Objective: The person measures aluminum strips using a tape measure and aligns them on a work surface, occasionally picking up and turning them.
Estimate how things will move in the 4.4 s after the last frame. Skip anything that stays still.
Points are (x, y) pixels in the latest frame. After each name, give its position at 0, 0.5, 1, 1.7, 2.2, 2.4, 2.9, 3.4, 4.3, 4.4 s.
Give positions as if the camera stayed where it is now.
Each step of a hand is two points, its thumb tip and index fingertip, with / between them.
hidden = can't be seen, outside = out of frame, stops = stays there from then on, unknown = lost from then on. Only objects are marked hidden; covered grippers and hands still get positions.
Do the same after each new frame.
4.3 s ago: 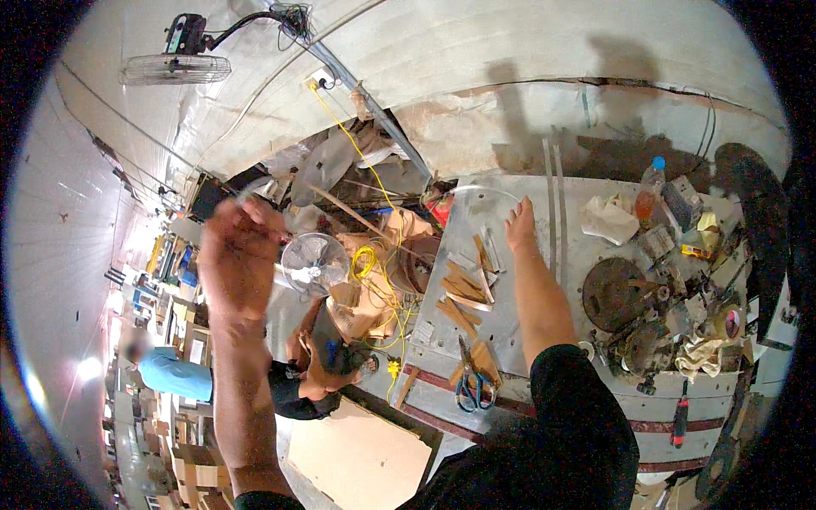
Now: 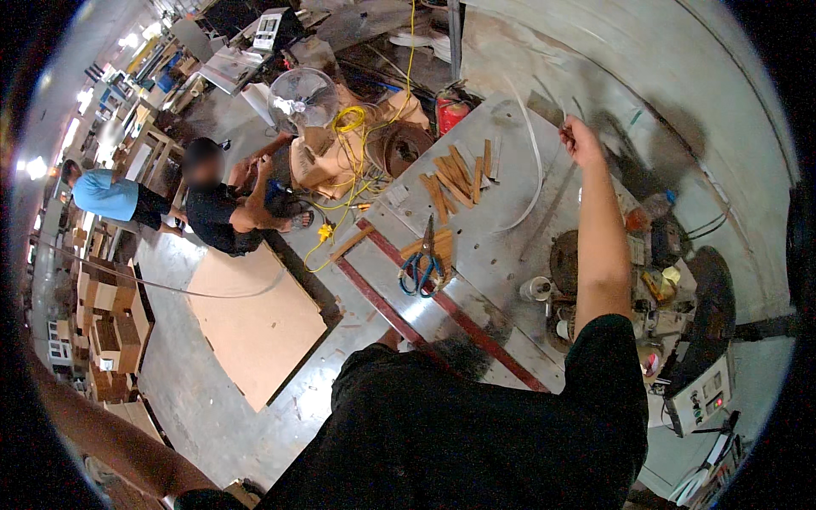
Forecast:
long flat grey strip: hidden hidden (210, 223) (374, 386) (522, 413) (526, 409) (534, 421) (520, 404) stops
flexible grey strip: (537, 159) (537, 159) (537, 159) (537, 159) (537, 159) (537, 159) (537, 159) (537, 159) (528, 137) (529, 137)
straight grey strip: (567, 147) (563, 174) (557, 203) stops
right hand: (564, 120)/(563, 128) (547, 97)/(534, 100) (374, 241)/(326, 219) (522, 426)/(526, 381) (574, 458)/(576, 441) (564, 438)/(561, 433) (476, 378)/(492, 361) (475, 377)/(484, 361) (527, 193)/(538, 188) (530, 189)/(541, 185)

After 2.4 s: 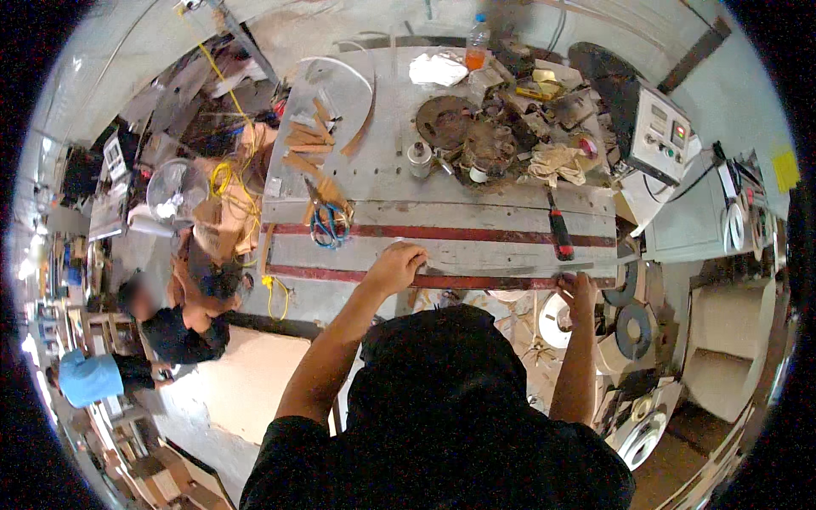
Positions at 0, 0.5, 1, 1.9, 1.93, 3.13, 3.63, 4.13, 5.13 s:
flexible grey strip: (354, 71) (354, 71) (354, 71) (344, 63) (346, 63) (347, 23) (344, 27) (375, 48) (408, 98)
flexible grey strip with brown face: (374, 74) (374, 74) (374, 74) (376, 68) (379, 67) (385, 1) outside outside (760, 139)
left hand: (425, 257)/(422, 255) (418, 265)/(428, 246) (386, 220)/(390, 229) (352, 177)/(355, 176) (351, 176)/(354, 175) (357, 35)/(400, 42) (349, 12)/(361, 21) (352, 24)/(361, 30) (422, 90)/(420, 95)
right hand: (582, 271)/(577, 272) (450, 272)/(452, 248) (452, 273)/(448, 255) (377, 103)/(384, 94) (378, 99)/(386, 91) outside outside outside unknown

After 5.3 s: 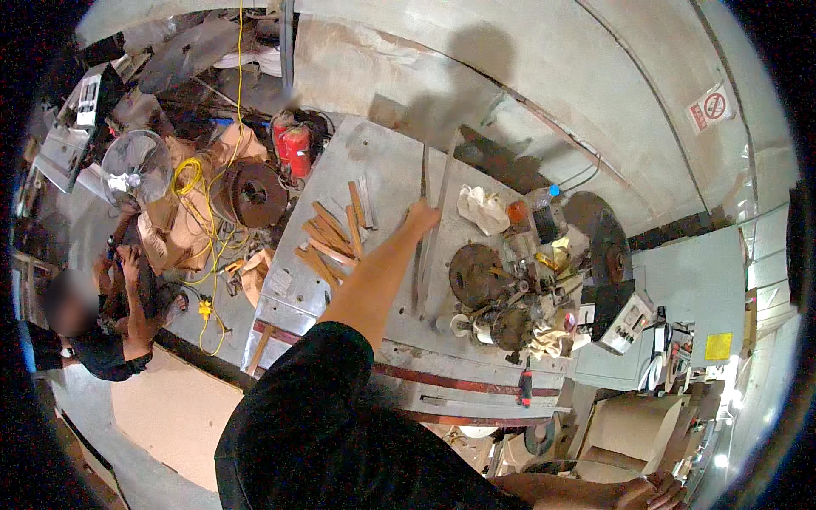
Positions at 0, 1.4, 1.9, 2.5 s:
flexible grey strip with brown face: (663, 500) (660, 460) (654, 469) (651, 476)
left hand: (441, 210)/(431, 204) (441, 209)/(441, 209) (432, 217)/(420, 210) (422, 211)/(416, 202)
right hand: outside (669, 457)/(658, 453) (661, 468)/(653, 463) (655, 475)/(649, 470)

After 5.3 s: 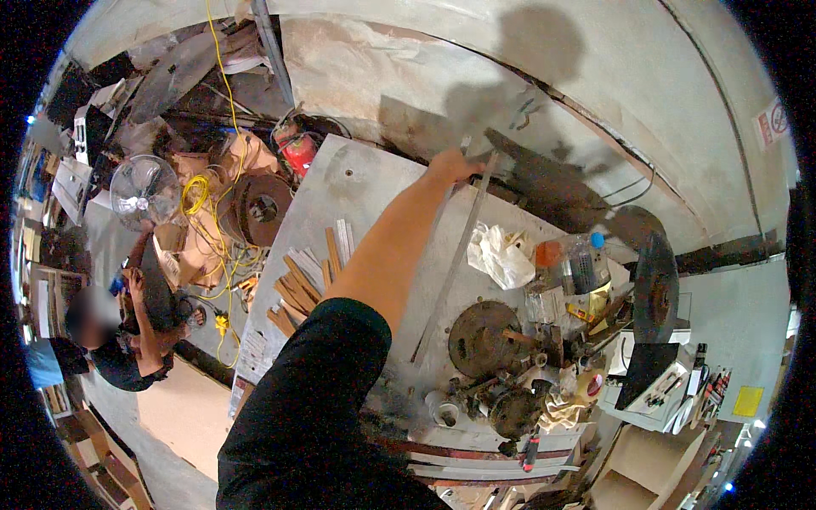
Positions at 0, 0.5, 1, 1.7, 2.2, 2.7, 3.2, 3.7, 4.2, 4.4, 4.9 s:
flexible grey strip: (436, 227) (438, 239) (435, 245) stops
left hand: (476, 167)/(460, 167) (475, 152)/(466, 147) (478, 118)/(470, 100) unknown

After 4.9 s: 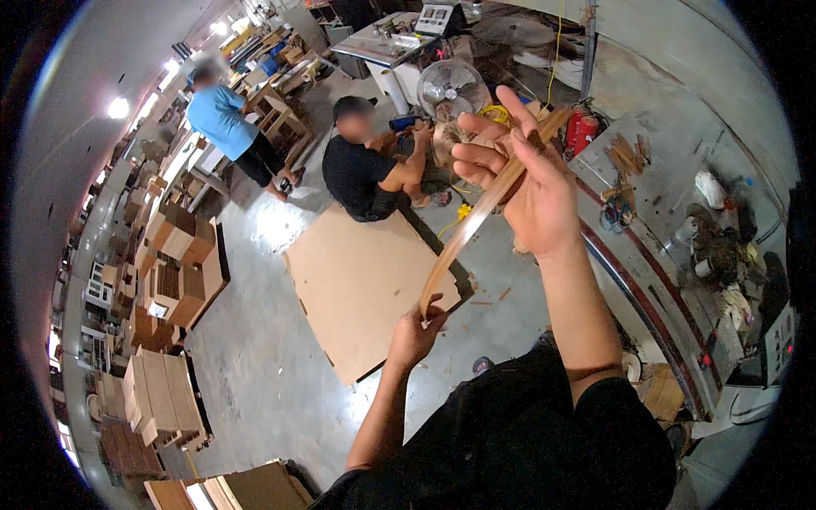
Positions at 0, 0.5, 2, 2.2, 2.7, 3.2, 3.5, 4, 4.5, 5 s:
flexible grey strip with brown face: (478, 217) (535, 82) (669, 168) (663, 168) (663, 168) (662, 177) stops
left hand: (440, 317)/(438, 298) (575, 127)/(567, 108) (679, 174)/(675, 164) (674, 171)/(672, 170) (662, 179)/(666, 176) (667, 186)/(674, 179) (668, 190)/(677, 181) (674, 195)/(678, 180) (677, 191)/(680, 177) (675, 187)/(678, 176)
right hand: (530, 132)/(503, 93) (587, 77)/(568, 49) (651, 188)/(656, 199) (648, 190)/(653, 202) (650, 193)/(653, 203) (655, 210)/(653, 214) (654, 215)/(652, 216) (655, 219)/(653, 221) (652, 235)/(662, 234) (663, 223)/(669, 233)

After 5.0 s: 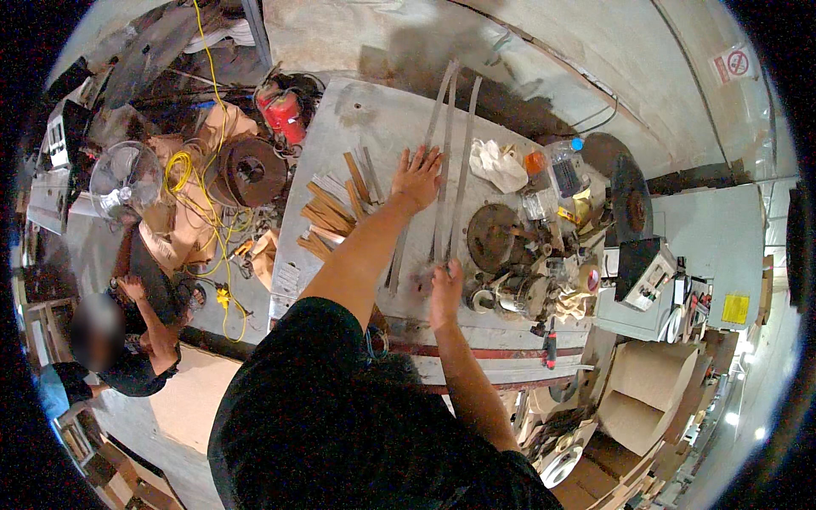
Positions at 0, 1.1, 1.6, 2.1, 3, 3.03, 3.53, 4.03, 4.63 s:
long flat grey strip: (516, 370) (516, 370) (516, 370) (516, 370) (516, 370) (516, 370) (535, 381) (528, 380) (560, 382)
flexible grey strip with brown face: (420, 172) (410, 165) (426, 172) (428, 175) (427, 190) stops
left hand: (441, 176)/(441, 153) (435, 137)/(419, 121) (441, 147)/(430, 143) (433, 144)/(432, 144) (421, 329)/(418, 325) (419, 327)/(415, 323) (433, 373)/(436, 356) (432, 367)/(436, 354) (461, 375)/(464, 364)
right hand: (439, 268)/(453, 259) (406, 284)/(416, 270) (426, 282)/(430, 269) (427, 292)/(427, 282) (416, 360)/(416, 352) (416, 361)/(417, 354) (475, 385)/(472, 382) (542, 345)/(552, 334) (503, 385)/(497, 381)

